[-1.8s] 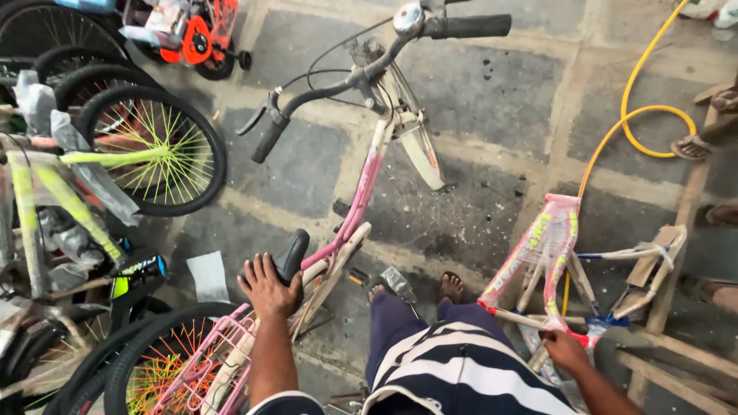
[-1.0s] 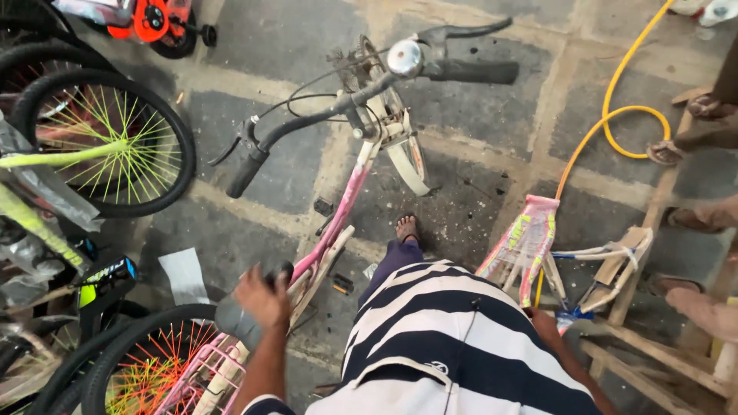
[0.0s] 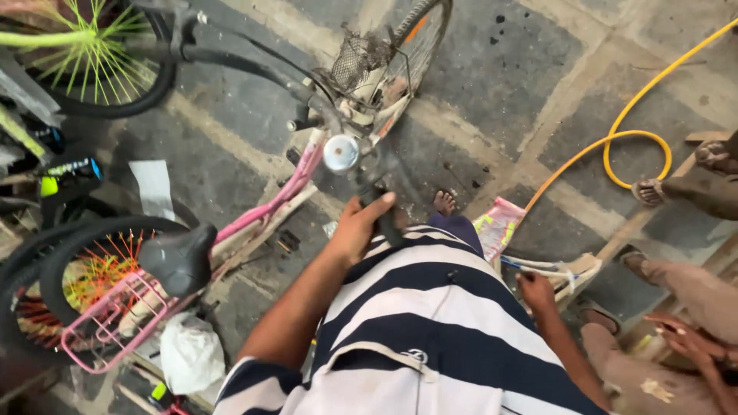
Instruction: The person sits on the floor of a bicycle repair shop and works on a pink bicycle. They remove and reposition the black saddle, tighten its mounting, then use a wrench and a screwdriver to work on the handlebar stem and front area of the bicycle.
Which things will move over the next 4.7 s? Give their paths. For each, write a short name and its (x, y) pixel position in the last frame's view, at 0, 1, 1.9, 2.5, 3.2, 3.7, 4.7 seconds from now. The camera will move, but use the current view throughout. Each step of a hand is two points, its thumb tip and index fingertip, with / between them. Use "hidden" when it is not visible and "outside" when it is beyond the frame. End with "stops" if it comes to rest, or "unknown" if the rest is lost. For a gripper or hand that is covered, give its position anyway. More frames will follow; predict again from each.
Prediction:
pink bicycle: (302, 175) (296, 184) (289, 180) (295, 176) (291, 185) (290, 185) (142, 297)
left hand: (390, 194)/(393, 195) (376, 206)/(371, 207) (342, 198)/(356, 185) (358, 127)/(326, 108) (334, 117)/(324, 120) (337, 120)/(323, 123) (371, 276)/(363, 274)
right hand: (511, 266)/(517, 269) (516, 245)/(522, 244) (514, 242)/(521, 240) (497, 283)/(505, 281) (499, 219)/(503, 216) (542, 210)/(546, 208) (459, 183)/(460, 175)

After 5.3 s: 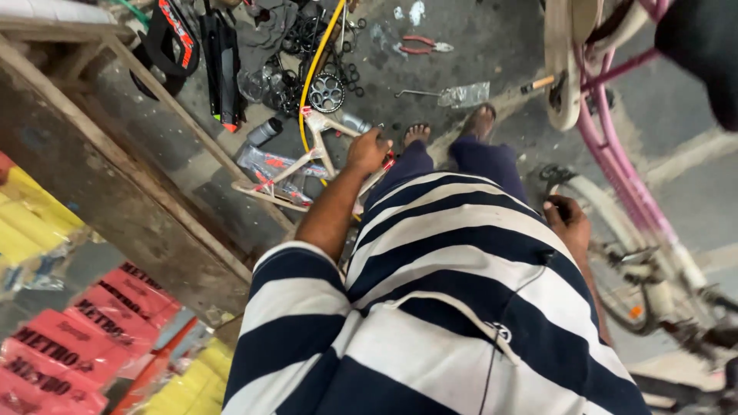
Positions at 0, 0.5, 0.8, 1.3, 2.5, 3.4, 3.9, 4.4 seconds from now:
left hand: (394, 141)/(384, 131) (382, 115)/(372, 117) (380, 102)/(372, 108) (380, 10)/(378, 18) outside outside outside outside
right hand: (546, 205)/(550, 199) (540, 12)/(539, 8) outside outside outside outside outside outside

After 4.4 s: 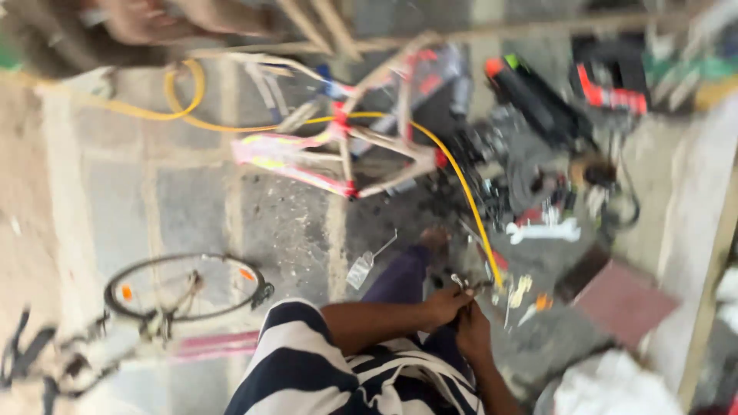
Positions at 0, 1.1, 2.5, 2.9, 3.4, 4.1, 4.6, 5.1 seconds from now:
L-shaped socket wrench: (464, 286) (307, 254) (58, 385) outside outside (7, 349) outside outside
open-ended steel spanner: (473, 289) (397, 215) (123, 181) (38, 257) (15, 318) outside outside outside
left hand: (475, 292)/(474, 297) (311, 254)/(335, 247) (42, 372)/(57, 355) outside/(3, 384) outside outside outside outside
right hand: (463, 306)/(462, 300) (390, 231)/(390, 227) (119, 179)/(120, 183) (39, 256)/(54, 250) (15, 313)/(11, 317) outside/(4, 324) outside outside

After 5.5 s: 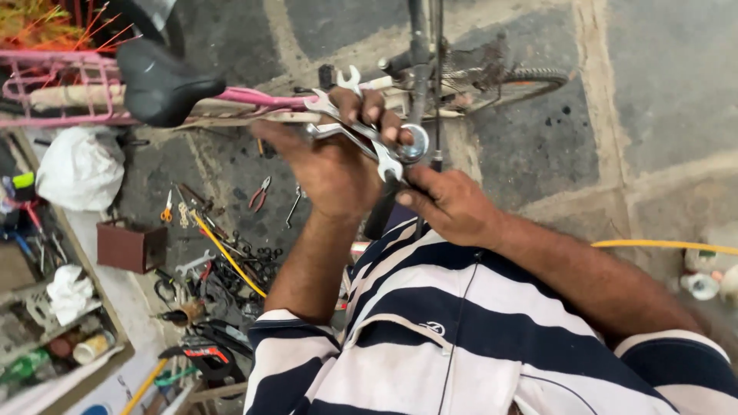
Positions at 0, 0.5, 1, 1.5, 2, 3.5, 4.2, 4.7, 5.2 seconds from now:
pink bicycle: (283, 104) (283, 104) (337, 91) stops
L-shaped socket wrench: (352, 138) (474, 127) (458, 119) (476, 113) (481, 118) (454, 112) stops
open-ended steel spanner: (363, 130) (361, 111) hidden hidden hidden hidden hidden hidden hidden
left hand: (265, 125)/(349, 124) (376, 109)/(380, 108) (407, 104)/(413, 87) (410, 109)/(408, 92) (423, 106)/(422, 94) (414, 96)/(422, 96) (418, 95)/(423, 95) (419, 107)/(418, 101) (417, 96)/(422, 92)
right hand: (404, 197)/(406, 184) (473, 163)/(476, 137) (460, 154)/(460, 125) (475, 154)/(471, 133) (473, 133)/(475, 122) (449, 119)/(455, 91) stops

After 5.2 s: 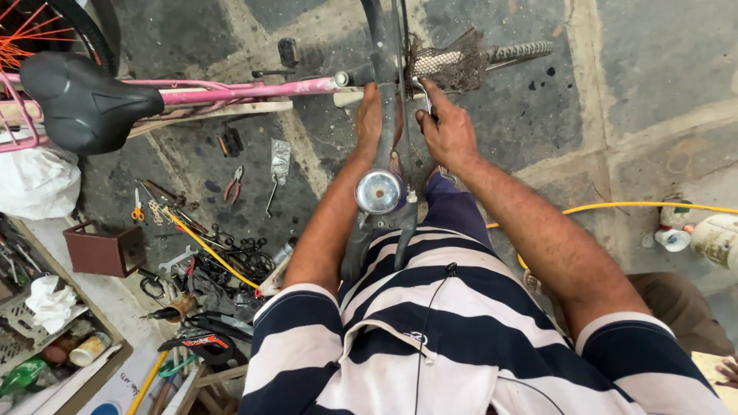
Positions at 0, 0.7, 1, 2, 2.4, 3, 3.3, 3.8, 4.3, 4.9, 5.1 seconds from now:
L-shaped socket wrench: (428, 101) (431, 100) (436, 86) (434, 67) stops
left hand: (386, 85)/(391, 78) (398, 96)/(397, 88) (394, 90)/(392, 75) (385, 83)/(387, 78) (388, 85)/(389, 88) (401, 94)/(394, 87) (388, 82)/(390, 76) (390, 83)/(391, 79) (399, 94)/(398, 87) stops
right hand: (421, 114)/(426, 76) (425, 111)/(426, 79) (427, 85)/(430, 75) (418, 84)/(430, 61) (418, 83)/(432, 61) (421, 78)/(425, 68) (420, 82)/(422, 72) stops

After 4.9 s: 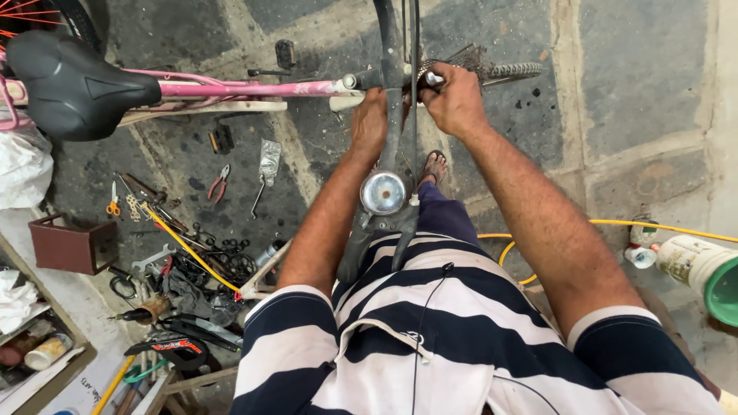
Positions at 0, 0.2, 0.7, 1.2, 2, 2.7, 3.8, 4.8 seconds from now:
left hand: (402, 104)/(396, 91) (403, 102)/(398, 90) (401, 101)/(398, 90) (408, 101)/(399, 93) (389, 92)/(389, 83) (397, 98)/(394, 87) (406, 99)/(404, 103) (409, 96)/(407, 100)

